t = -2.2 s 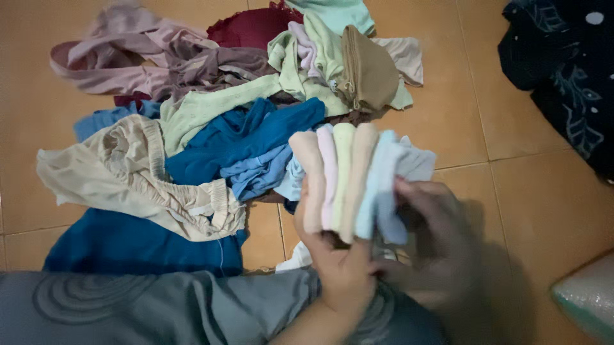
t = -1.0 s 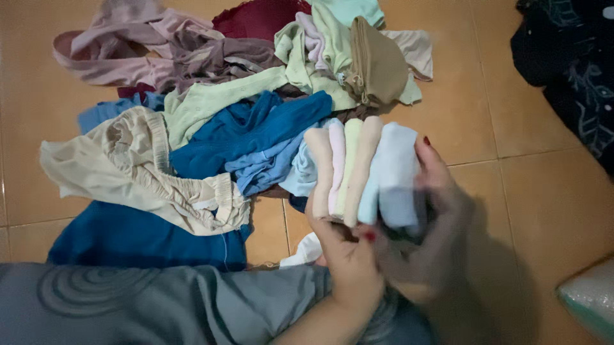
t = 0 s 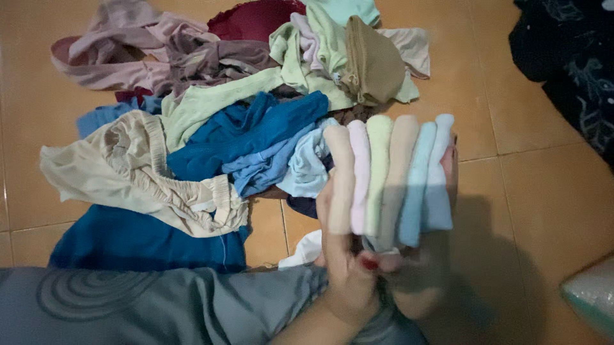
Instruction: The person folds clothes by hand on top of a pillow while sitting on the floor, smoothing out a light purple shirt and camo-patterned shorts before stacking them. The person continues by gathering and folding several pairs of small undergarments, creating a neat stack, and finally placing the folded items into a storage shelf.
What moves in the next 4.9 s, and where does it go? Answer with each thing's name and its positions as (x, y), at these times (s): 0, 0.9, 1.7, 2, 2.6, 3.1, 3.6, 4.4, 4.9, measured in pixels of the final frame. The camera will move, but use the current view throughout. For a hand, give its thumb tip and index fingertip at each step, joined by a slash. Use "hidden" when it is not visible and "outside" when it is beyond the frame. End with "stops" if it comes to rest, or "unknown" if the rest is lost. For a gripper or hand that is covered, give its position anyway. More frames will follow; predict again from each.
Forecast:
stack of folded pastel underwear: (379, 180) outside outside outside outside outside outside outside outside
grey-blue pillow with circle pattern: (192, 307) (192, 307) (192, 307) (192, 307) (192, 307) (192, 307) (192, 307) (224, 307) outside
right hand: (442, 239)/(434, 196) outside unknown

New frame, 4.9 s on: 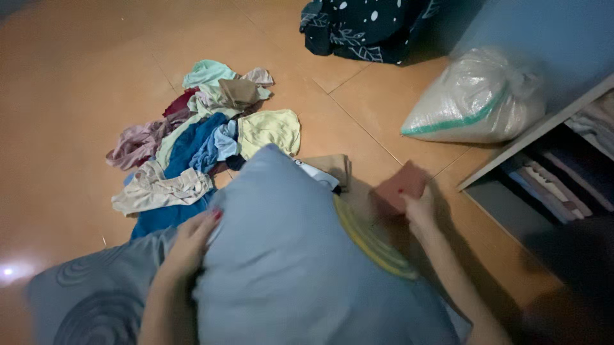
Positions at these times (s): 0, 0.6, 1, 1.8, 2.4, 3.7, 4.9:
grey-blue pillow with circle pattern: (249, 273) (225, 282) stops
folded rust-brown underwear: (400, 189) (287, 178) (271, 178) (271, 180) hidden hidden hidden
folded tan underwear: (329, 170) (329, 170) (329, 170) (357, 135) (280, 204) (254, 198) (196, 169)
left hand: (215, 218)/(222, 220) (265, 175)/(288, 163) (250, 177)/(272, 165) (251, 178)/(273, 166) (219, 184)/(281, 179) (219, 198)/(241, 175) (167, 159)/(181, 153)
right hand: (403, 186)/(414, 177) (290, 185)/(290, 114) (366, 156)/(370, 158) (373, 135)/(385, 117) (269, 181)/(261, 170) (276, 199)/(271, 181) (236, 97)/(239, 93)

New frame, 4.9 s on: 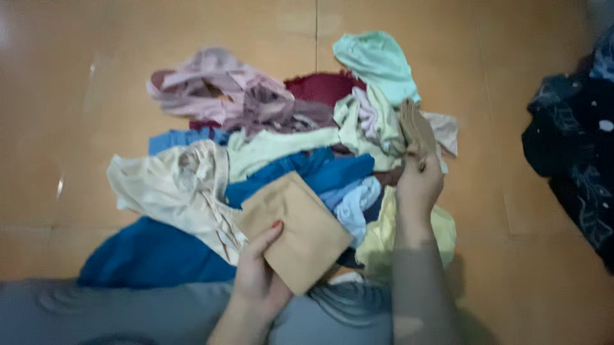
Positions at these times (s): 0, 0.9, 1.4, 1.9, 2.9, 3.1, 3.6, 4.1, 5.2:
folded tan underwear: (294, 232) (318, 288) (282, 285) hidden hidden hidden hidden hidden hidden
folded tan underwear with small bow: (417, 132) (300, 241) (252, 231) (243, 235) (252, 235) (252, 232) (262, 230) (266, 233) (231, 234)
folded lilac and pale green underwear: (372, 113) (372, 113) (372, 113) (372, 113) (372, 113) (372, 113) (372, 113) (376, 111) (327, 153)
left hand: (276, 226)/(294, 211) (288, 245)/(315, 238) (232, 229)/(270, 207) (222, 231)/(252, 207) (195, 237)/(241, 204) (222, 239)/(244, 206) (235, 234)/(255, 212) (239, 236)/(260, 213) (212, 242)/(216, 220)
right hand: (409, 155)/(415, 148) (302, 252)/(287, 242) (302, 255)/(281, 232) (287, 261)/(265, 248) (264, 203)/(277, 191) (261, 205)/(277, 187) (351, 165)/(354, 141) (361, 153)/(376, 132) (325, 175)/(345, 196)

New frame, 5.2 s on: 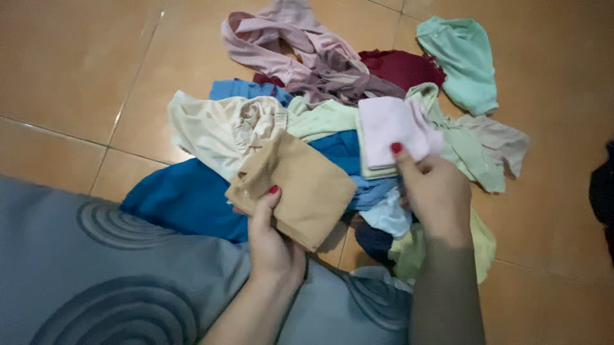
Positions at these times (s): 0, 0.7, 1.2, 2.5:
folded tan underwear with small bow: (293, 190) (298, 185) (301, 185) (302, 164)
folded lilac and pale green underwear: (396, 132) (420, 115) (470, 148) (353, 199)
left hand: (274, 192)/(277, 172) (278, 188)/(283, 169) (282, 188)/(288, 169) (273, 182)/(321, 171)
right hand: (400, 154)/(412, 182) (440, 136)/(456, 129) (504, 159)/(509, 135) (364, 193)/(363, 152)

